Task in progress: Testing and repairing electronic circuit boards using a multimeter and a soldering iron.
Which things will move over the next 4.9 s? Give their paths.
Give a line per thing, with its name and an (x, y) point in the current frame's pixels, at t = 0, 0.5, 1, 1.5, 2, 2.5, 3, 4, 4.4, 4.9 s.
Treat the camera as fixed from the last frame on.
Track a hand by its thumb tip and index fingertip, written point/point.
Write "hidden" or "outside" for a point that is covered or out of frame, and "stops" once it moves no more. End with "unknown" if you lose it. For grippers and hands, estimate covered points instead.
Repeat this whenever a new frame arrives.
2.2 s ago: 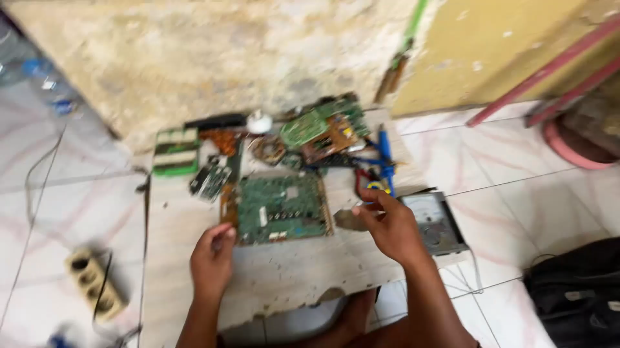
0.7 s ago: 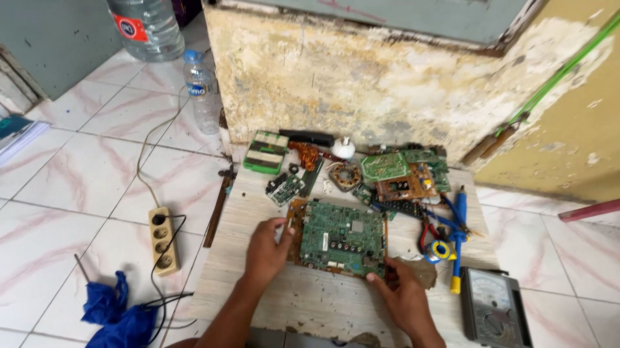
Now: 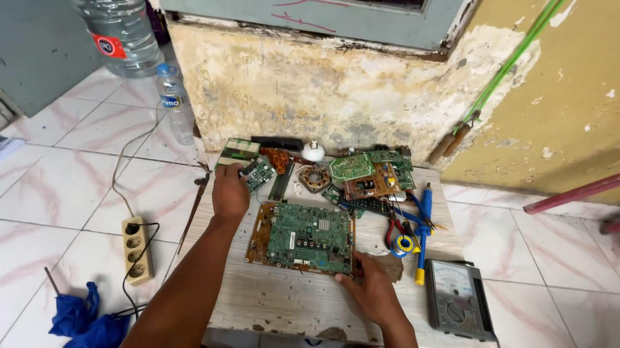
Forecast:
small green circuit board: (257, 173) (285, 190) stops
gray analog multimeter: (459, 299) (459, 299) (459, 299) (459, 299) (448, 292) (434, 292) (425, 297) stops
blue and yellow solder spool: (403, 246) (403, 246) (411, 236) (396, 250) (385, 257) stops
left hand: (242, 179)/(239, 167) (271, 182)/(279, 166) (266, 273)/(267, 254) (268, 292)/(268, 278) (264, 289)/(263, 277) (261, 293)/(263, 280) (262, 293)/(264, 280) (259, 281)/(247, 254) (254, 276)/(243, 252) (259, 271)/(254, 247)
right hand: (339, 279)/(353, 254) (340, 274)/(353, 247) (402, 247)/(412, 235) (393, 263)/(402, 244) (476, 318)/(483, 315) (457, 316)/(461, 313) (446, 318)/(450, 315) (349, 284)/(364, 255) (349, 281)/(361, 252) (340, 272)/(350, 263)

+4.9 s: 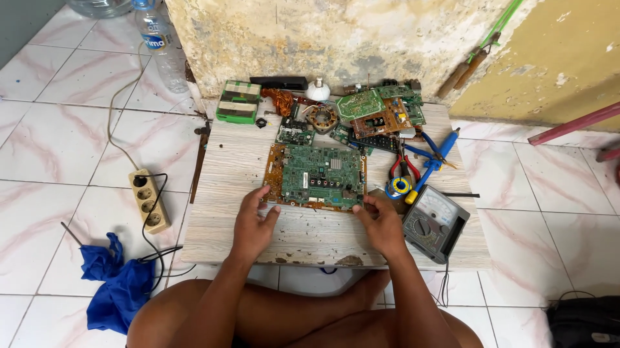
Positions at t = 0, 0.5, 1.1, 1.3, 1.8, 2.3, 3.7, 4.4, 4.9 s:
large green circuit board: (322, 177) (330, 167) (299, 204) (300, 204) (292, 200) (271, 193) (330, 181) (313, 202) (314, 231)
left hand: (277, 209)/(270, 187) (275, 201)/(272, 176) (269, 212)/(287, 199) (269, 211)/(289, 200) (271, 212)/(283, 195) (247, 202)/(261, 189) (272, 211)/(268, 194) (278, 212)/(282, 193) (286, 229)/(291, 222)
right hand: (354, 208)/(363, 201) (370, 205)/(374, 199) (360, 211)/(361, 207) (358, 211)/(360, 200) (324, 248)/(322, 244) (364, 220)/(368, 219) (369, 210)/(363, 208) (359, 215)/(362, 197) (371, 205)/(364, 204)

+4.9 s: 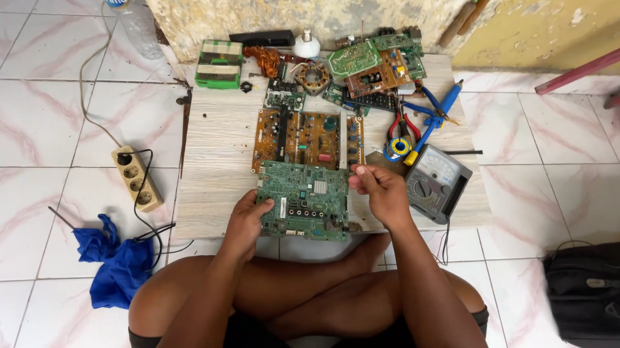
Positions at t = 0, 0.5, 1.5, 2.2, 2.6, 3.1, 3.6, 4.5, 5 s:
large green circuit board: (303, 201) (307, 194) (330, 189) (330, 194) (323, 186) (315, 174) (315, 172) (298, 168) (284, 175)
large orange circuit board: (309, 140) (309, 140) (307, 134) (290, 39) (287, 54) (289, 58) (282, 66) stops
left hand: (273, 202)/(278, 193) (272, 194)/(276, 187) (273, 140)/(255, 123) (245, 48)/(229, 44) (255, 54)/(241, 48) (264, 56)/(244, 57) (281, 173)/(277, 166) (257, 160)/(258, 151) (246, 164)/(242, 146)
right hand: (361, 170)/(354, 169) (348, 175)/(343, 172) (368, 164)/(360, 161) (366, 164)/(363, 159) (357, 162)/(350, 162) (351, 159)/(344, 162) (355, 154)/(360, 151) (405, 144)/(397, 132) (442, 160)/(445, 145)

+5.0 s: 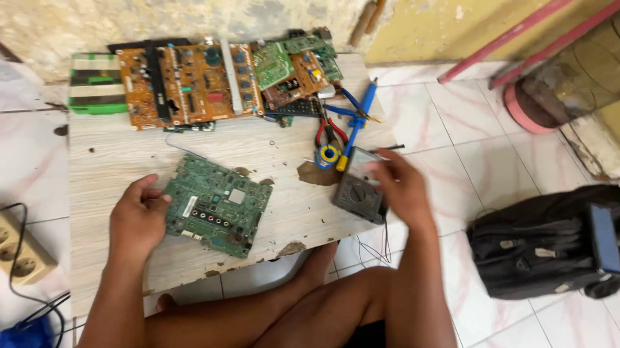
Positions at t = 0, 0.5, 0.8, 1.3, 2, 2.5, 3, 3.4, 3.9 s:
large green circuit board: (215, 205) (207, 213) (197, 221) (207, 215) (222, 206) (219, 194) stops
gray analog multimeter: (364, 186) (371, 185) (385, 201) (283, 187) (288, 172) (292, 175) (284, 175) stops
left hand: (165, 202)/(156, 181) (149, 198)/(154, 184) (142, 197)/(146, 182) (155, 178)/(149, 167) (234, 230)/(212, 181) (221, 240)/(221, 194) (217, 240)/(219, 190) (216, 243)/(217, 191) (333, 285)/(332, 252)
right hand: (376, 168)/(376, 152) (388, 198)/(401, 185) (410, 208)/(411, 185) (313, 189)/(313, 166) (316, 176)/(320, 159) (317, 179)/(324, 167) (322, 224)/(328, 219) (335, 262)/(336, 273) (332, 203)/(313, 200)

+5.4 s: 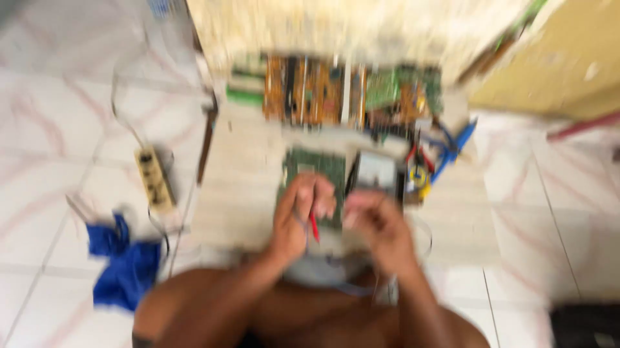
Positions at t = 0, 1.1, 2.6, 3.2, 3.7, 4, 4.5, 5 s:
red test probe: (314, 225) (452, 210) (362, 235) (350, 231) (346, 235) (346, 235) (346, 235) (334, 235)
black test probe: hidden (292, 186) (305, 207) (305, 213) (298, 220) (296, 219) (296, 219) (288, 217)
left hand: (301, 186)/(325, 198) (262, 179)/(285, 167) (321, 207)/(318, 201) (325, 213)/(320, 207) (324, 215)/(314, 210) (322, 216)/(314, 209) (321, 215)/(314, 209) (315, 210)/(308, 206)
right hand: (352, 214)/(353, 200) (448, 204)/(446, 190) (354, 235)/(361, 226) (341, 234)/(348, 225) (336, 237)/(341, 229) (335, 236)/(341, 228) (335, 236)/(340, 228) (374, 209)/(374, 195)

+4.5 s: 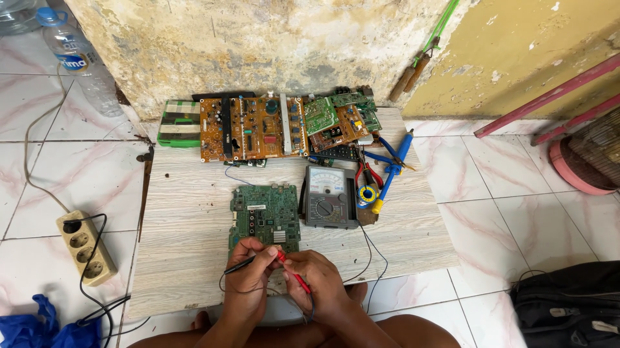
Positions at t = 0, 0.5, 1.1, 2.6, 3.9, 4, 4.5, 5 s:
red test probe: (295, 273) (287, 271) (291, 276) (333, 251) (307, 258) stops
black test probe: (243, 263) (234, 263) (240, 264) (214, 245) (245, 247) (245, 248) (251, 255) (254, 256)
left hand: (270, 253)/(262, 248) (263, 250)/(255, 247) (268, 252)/(261, 249) (246, 240)/(236, 232) (257, 245)/(255, 238) (257, 245)/(254, 239) (264, 250)/(262, 245) (265, 249)/(265, 248)
right hand: (284, 276)/(288, 268) (322, 236)/(319, 223) (344, 203)/(350, 197) (327, 247)/(325, 224) (292, 268)/(300, 250) (293, 261)/(302, 246) (297, 259)/(299, 251) (298, 260)/(297, 255)

